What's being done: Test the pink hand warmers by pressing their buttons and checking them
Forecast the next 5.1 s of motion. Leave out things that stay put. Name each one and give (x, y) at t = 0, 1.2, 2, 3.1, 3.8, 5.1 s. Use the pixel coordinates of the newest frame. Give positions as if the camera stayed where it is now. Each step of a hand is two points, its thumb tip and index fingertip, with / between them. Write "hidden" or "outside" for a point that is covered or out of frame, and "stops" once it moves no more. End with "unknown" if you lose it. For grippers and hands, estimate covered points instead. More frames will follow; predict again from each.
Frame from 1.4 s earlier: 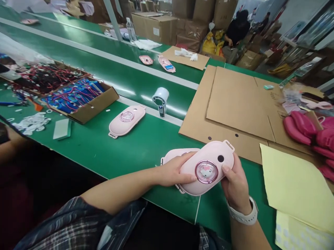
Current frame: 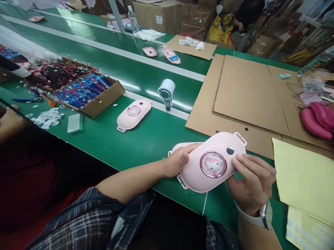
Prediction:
pink hand warmer: (212, 162) (210, 161) (211, 162) (212, 163) (212, 161) (228, 164)
pink hand warmer: (183, 149) (183, 149) (183, 149) (183, 149) (183, 149) (192, 152)
left hand: (185, 152)/(215, 147) (187, 146)/(213, 149) (187, 151)/(214, 148) (190, 160)/(214, 148) (197, 161)/(212, 145) (195, 161)/(193, 140)
right hand: (227, 160)/(231, 161) (227, 158)/(230, 158) (229, 160)/(231, 162) (230, 160)/(233, 166) (227, 162)/(229, 160) (243, 150)/(239, 142)

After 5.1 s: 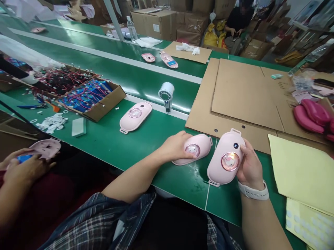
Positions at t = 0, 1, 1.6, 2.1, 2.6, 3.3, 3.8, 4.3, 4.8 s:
pink hand warmer: (227, 158) (211, 163) (219, 141) (219, 141) hidden hidden hidden hidden hidden
pink hand warmer: (192, 149) (198, 135) (217, 164) (197, 167) stops
left hand: (196, 158)/(193, 138) (199, 152)/(192, 125) (184, 136)/(206, 181) (197, 157)/(205, 160) (194, 149)/(209, 159) (198, 154)/(208, 153) (192, 153)/(211, 139) (190, 152)/(213, 141) (191, 153)/(213, 143)
right hand: (240, 145)/(236, 138) (222, 153)/(221, 135) (242, 161)/(237, 148) (233, 160)/(238, 149) (217, 162)/(216, 158) (220, 159)/(217, 159) (219, 160)/(217, 161) (219, 164)/(215, 164) (215, 163)/(215, 164)

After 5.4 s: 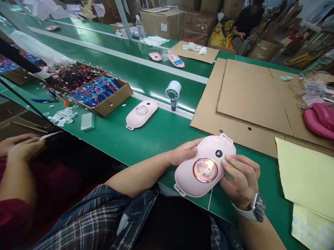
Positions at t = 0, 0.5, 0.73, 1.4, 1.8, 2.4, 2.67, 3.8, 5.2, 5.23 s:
left hand: (199, 150)/(218, 142) (200, 151)/(217, 141) (199, 150)/(216, 141) (201, 149)/(217, 142) (204, 151)/(218, 143) (204, 150)/(216, 141) (205, 150)/(217, 141) (205, 152)/(211, 139) (146, 103)/(141, 98) (147, 105)/(142, 99)
right hand: (222, 163)/(222, 163) (224, 161)/(223, 163) (226, 162)/(229, 164) (223, 161)/(225, 161) (226, 162)/(224, 160) (224, 159)/(223, 157) (225, 159)/(223, 156) (224, 160)/(214, 152) (219, 154)/(216, 140) (218, 154)/(216, 141)

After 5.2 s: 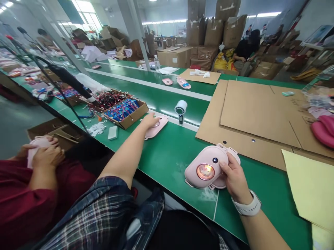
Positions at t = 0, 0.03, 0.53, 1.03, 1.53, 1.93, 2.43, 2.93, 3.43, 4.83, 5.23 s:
pink hand warmer: (206, 168) (206, 168) (207, 167) (200, 158) (195, 147) (190, 137) stops
pink hand warmer: (156, 126) (156, 125) (164, 134) (186, 143) (194, 147) (203, 160) stops
left hand: (159, 118)/(156, 113) (160, 119)/(156, 114) (161, 131)/(162, 119) (189, 129)/(195, 128) (198, 135)/(203, 129) (210, 146)/(214, 141) (210, 148)/(215, 141) (208, 145)/(216, 142) (205, 144)/(217, 142) (206, 145)/(221, 142) (206, 144)/(220, 141)
right hand: (220, 159)/(219, 149) (220, 160)/(218, 149) (219, 160)/(218, 148) (212, 149)/(210, 140) unknown

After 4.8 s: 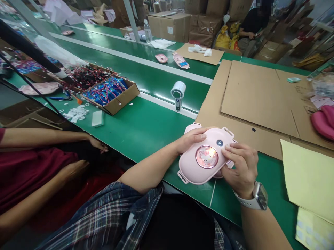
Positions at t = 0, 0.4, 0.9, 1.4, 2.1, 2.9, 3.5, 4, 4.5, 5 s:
pink hand warmer: (222, 170) (222, 170) (222, 170) (222, 170) (222, 170) (222, 170) (222, 170) (223, 169) (213, 149) (203, 132)
pink hand warmer: (192, 130) (192, 130) (192, 130) (192, 130) (194, 145) (209, 156) (215, 154) (216, 158) (215, 163) (218, 160)
pink hand warmer: (206, 156) (206, 155) (210, 152) (214, 160) (250, 157) (258, 156) stops
left hand: (209, 137)/(224, 133) (209, 137)/(223, 132) (213, 140)/(220, 127) (214, 142)/(217, 135) (201, 138)/(194, 115) (217, 154)/(218, 136) (215, 140)/(217, 141) (211, 132)/(211, 139) (180, 139)/(184, 131) (206, 132)/(207, 126)
right hand: (227, 154)/(223, 153) (228, 153)/(224, 150) (229, 147)/(239, 132) (218, 150)/(222, 136) (261, 141)/(264, 136) (220, 150)/(218, 135) (229, 148)/(230, 131) (231, 149)/(229, 133) (227, 151)/(223, 135) (229, 150)/(226, 134)

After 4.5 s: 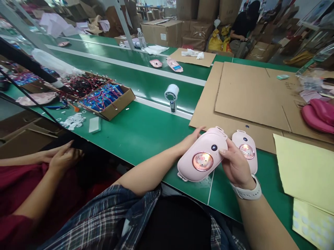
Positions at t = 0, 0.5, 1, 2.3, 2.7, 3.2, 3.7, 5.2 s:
pink hand warmer: (204, 145) (196, 130) stops
pink hand warmer: (202, 156) (204, 154) (211, 148) stops
left hand: (174, 139)/(179, 131) (199, 131)/(200, 125) (210, 161)/(214, 139) (208, 157)/(214, 140) (208, 158)/(214, 139) (208, 158)/(214, 139) (210, 161)/(214, 138) (210, 163)/(214, 137)
right hand: (218, 147)/(215, 132) (220, 146)/(218, 131) (229, 142)/(226, 127) (228, 146)/(226, 130) (228, 147)/(226, 131) (228, 147)/(225, 131) (227, 146)/(225, 131) (228, 144)/(227, 128)

